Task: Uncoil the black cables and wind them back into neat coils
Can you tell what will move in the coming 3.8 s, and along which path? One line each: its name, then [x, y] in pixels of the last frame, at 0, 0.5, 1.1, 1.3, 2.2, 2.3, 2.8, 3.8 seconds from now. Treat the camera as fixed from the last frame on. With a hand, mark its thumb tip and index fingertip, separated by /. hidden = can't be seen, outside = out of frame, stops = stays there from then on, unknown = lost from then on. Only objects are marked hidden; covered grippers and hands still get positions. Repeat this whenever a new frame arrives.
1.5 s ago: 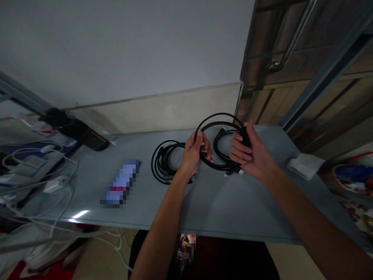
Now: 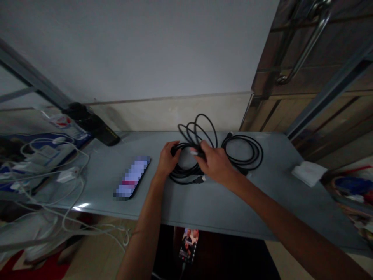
black cable: [196, 142] [187, 155] [188, 157] stops
black cable: [242, 152] [242, 152] [242, 152] [242, 152] [242, 152] [242, 152] [243, 151] [202, 105]
left hand: [180, 150]/[180, 143] [179, 146]/[177, 142] [168, 141]/[169, 139] [179, 147]/[174, 141] [175, 144]/[173, 144] [175, 144]/[174, 144] [168, 140]/[169, 142] [157, 138]/[161, 139]
right hand: [191, 154]/[197, 153] [173, 183]/[182, 168] [178, 180]/[182, 170] [177, 183]/[183, 169] [177, 190]/[181, 172] [179, 189]/[183, 168] [234, 169]/[242, 160] [179, 121]/[187, 117]

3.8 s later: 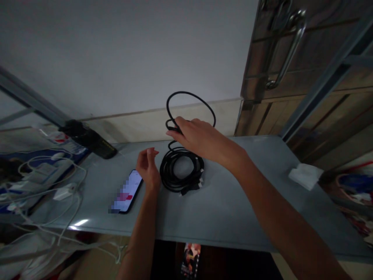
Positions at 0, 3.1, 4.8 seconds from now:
black cable: [189, 118] [184, 107] [161, 146]
left hand: [150, 150]/[155, 150] [69, 128]/[70, 133] unknown
right hand: [169, 134]/[177, 128] outside/[332, 21] [166, 103]/[159, 129]

